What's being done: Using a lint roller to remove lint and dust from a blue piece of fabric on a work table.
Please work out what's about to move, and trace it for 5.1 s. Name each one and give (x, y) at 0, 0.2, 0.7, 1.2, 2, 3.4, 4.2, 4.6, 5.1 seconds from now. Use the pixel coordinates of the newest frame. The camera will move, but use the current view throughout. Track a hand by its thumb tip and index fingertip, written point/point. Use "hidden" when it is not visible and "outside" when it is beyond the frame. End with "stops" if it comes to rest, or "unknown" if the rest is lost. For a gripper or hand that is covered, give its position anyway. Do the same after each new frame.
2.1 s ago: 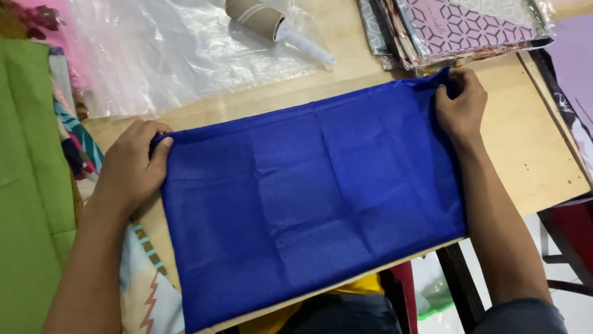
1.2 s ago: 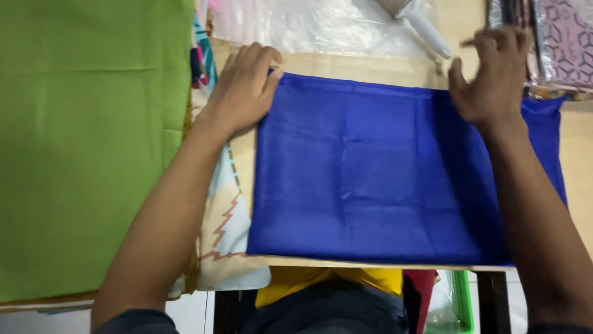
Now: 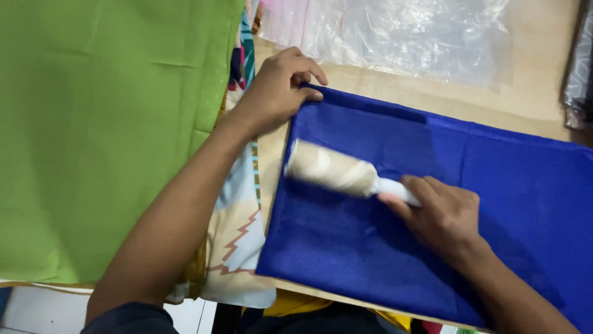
lint roller with white handle: (359, 180) (336, 274) (330, 275) (336, 232) (335, 278) (337, 218) (410, 111) (327, 221) (328, 270)
right hand: (384, 196)/(402, 184) (363, 276)/(385, 239) (365, 276)/(388, 251) (369, 245)/(390, 224) (368, 276)/(392, 255) (372, 229)/(384, 208) (426, 154)/(406, 172) (355, 242)/(373, 219) (361, 276)/(387, 247)

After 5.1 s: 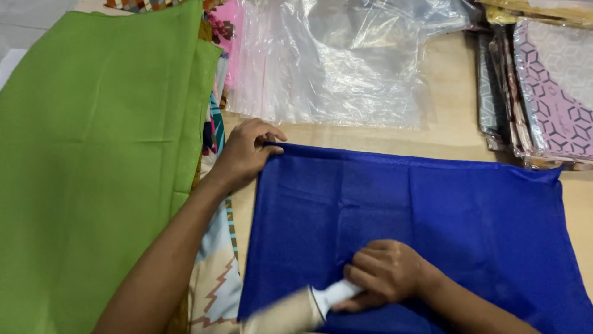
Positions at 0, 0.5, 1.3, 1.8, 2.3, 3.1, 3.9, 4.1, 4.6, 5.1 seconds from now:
lint roller with white handle: (304, 308) (303, 298) (312, 246) (309, 270) (305, 280) (304, 255) (353, 152) (307, 223) (308, 236) (313, 220)
right hand: (332, 308)/(353, 277) (330, 300)/(353, 274) (334, 259)/(356, 247) (331, 277)/(357, 262) (329, 286)/(350, 267) (332, 266)/(349, 249) (372, 190)/(365, 199) (344, 233)/(345, 211) (335, 250)/(355, 240) (339, 240)/(358, 232)

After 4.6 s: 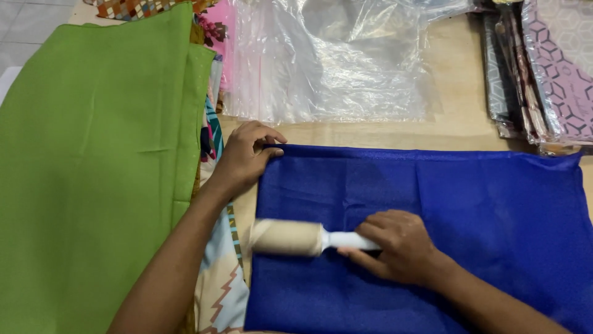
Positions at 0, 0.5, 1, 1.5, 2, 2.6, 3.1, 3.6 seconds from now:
lint roller with white handle: (313, 239) (318, 222) (305, 266) (307, 254) (304, 260) (307, 264) (323, 215) (304, 259)
right hand: (341, 252)/(362, 241) (345, 242)/(365, 232) (336, 275)/(355, 255) (339, 268)/(352, 250) (339, 272)/(352, 255) (342, 275)/(355, 258) (356, 240)/(366, 231) (342, 270)/(361, 258)

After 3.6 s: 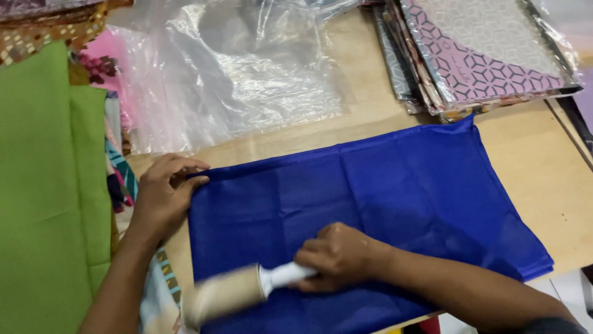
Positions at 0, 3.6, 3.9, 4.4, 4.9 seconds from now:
lint roller with white handle: (250, 286) hidden (262, 260) (259, 287) (266, 317)
right hand: (291, 284)/(307, 266) (307, 263)/(317, 264) (298, 269)/(320, 255) (294, 284)/(316, 263) (299, 298)/(311, 272)

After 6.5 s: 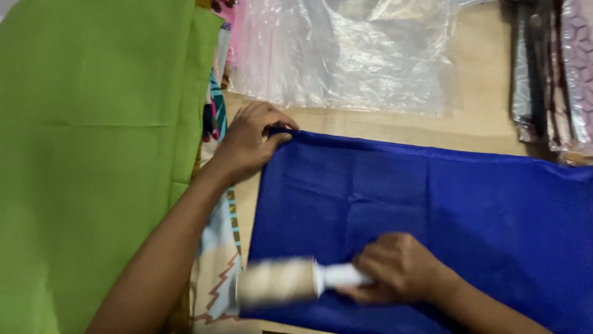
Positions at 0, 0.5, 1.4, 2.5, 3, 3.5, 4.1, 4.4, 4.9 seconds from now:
lint roller with white handle: (306, 278) (305, 288) (343, 129) (328, 155) (328, 139) (340, 115) (340, 122) (347, 131) (295, 239)
left hand: (290, 135)/(297, 128) (289, 132)/(295, 126) (386, 317)/(374, 301) (382, 316)/(375, 314) (382, 318)/(374, 313) (381, 317)/(373, 312) (385, 254)/(377, 263) (294, 142)/(292, 152) (301, 140)/(290, 129)
right hand: (341, 284)/(364, 268) (339, 285)/(357, 262) (378, 163)/(385, 169) (357, 164)/(372, 162) (356, 155)/(375, 161) (368, 142)/(381, 148) (377, 139)/(378, 151) (391, 142)/(386, 162) (333, 249)/(351, 234)

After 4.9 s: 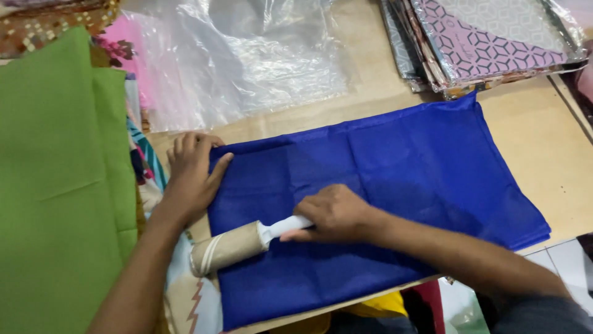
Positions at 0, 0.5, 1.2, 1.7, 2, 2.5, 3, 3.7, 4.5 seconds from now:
lint roller with white handle: (251, 239) (262, 246) (271, 278) (271, 282) (266, 249) (272, 258) (276, 263) (269, 227) (273, 227)
right hand: (286, 235)/(299, 217) (297, 253)/(317, 230) (300, 266)/(319, 242) (301, 266)/(310, 241) (297, 249)/(309, 229) (299, 255)/(311, 232) (300, 255)/(315, 233) (297, 234)/(315, 217) (300, 238)/(318, 221)

